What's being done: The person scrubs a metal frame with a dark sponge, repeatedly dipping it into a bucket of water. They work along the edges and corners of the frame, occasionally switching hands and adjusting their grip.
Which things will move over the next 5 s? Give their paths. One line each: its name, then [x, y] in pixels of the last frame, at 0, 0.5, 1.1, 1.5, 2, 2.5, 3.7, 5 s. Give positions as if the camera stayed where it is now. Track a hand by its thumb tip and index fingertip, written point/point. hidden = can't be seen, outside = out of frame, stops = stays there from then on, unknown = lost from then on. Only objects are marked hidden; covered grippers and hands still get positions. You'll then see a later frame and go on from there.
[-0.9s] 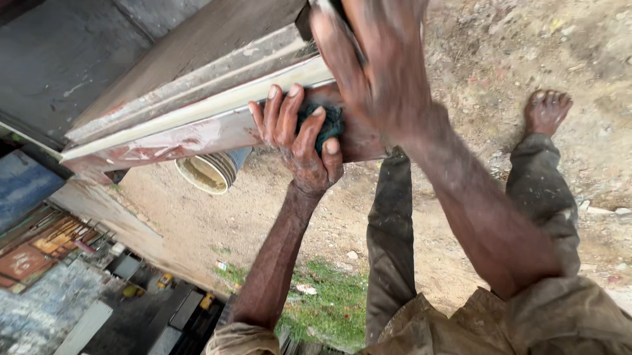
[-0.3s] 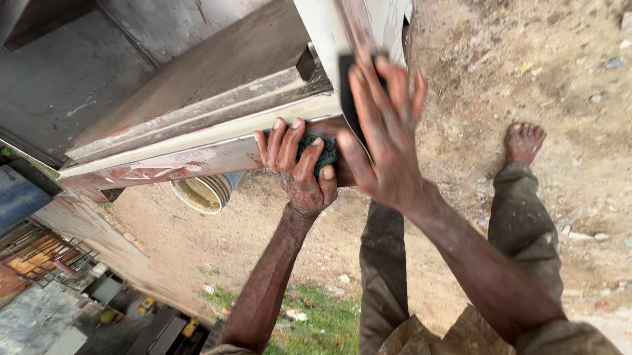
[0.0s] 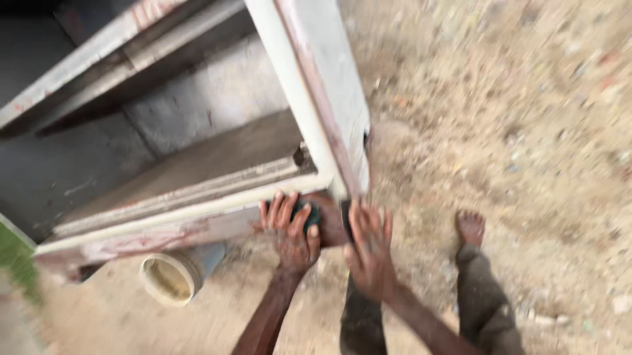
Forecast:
dark green scrubbing rag: [307, 214] [316, 197] [313, 202] [310, 208] [306, 213] [306, 215] [304, 215] [313, 215]
black sandpaper sheet: [347, 217] [358, 212] [403, 218] [325, 170] [351, 239] [325, 196] [328, 201] [347, 177]
left hand: [312, 225]/[306, 207] [320, 206]/[315, 189] [319, 210]/[312, 191] [314, 218]/[306, 197] [314, 225]/[305, 203] [313, 222]/[302, 202] [310, 224]/[299, 203] [324, 229]/[314, 208]
right hand: [337, 226]/[344, 187] [350, 206]/[357, 167] [394, 244]/[393, 212] [335, 233]/[342, 194] [337, 249]/[344, 208] [327, 247]/[336, 204] [329, 244]/[337, 202] [374, 202]/[355, 170]

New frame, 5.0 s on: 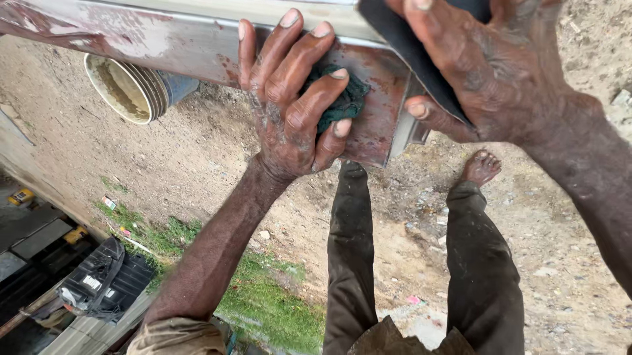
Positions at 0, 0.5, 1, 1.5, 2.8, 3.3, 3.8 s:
black sandpaper sheet: [415, 54] [442, 115] [375, 169] [383, 83] [407, 33] [375, 156] [461, 211]
left hand: [346, 126]/[345, 84] [344, 123]/[344, 78] [342, 112]/[342, 68] [334, 107]/[335, 67] [343, 107]/[341, 65] [412, 11]/outside [400, 56]/[429, 45]
right hand: [427, 111]/[444, 45] [416, 163]/[466, 104] [351, 162]/[401, 107] [348, 152]/[394, 103] [370, 99]/[420, 39] [365, 175]/[390, 129] [451, 214]/[471, 187]

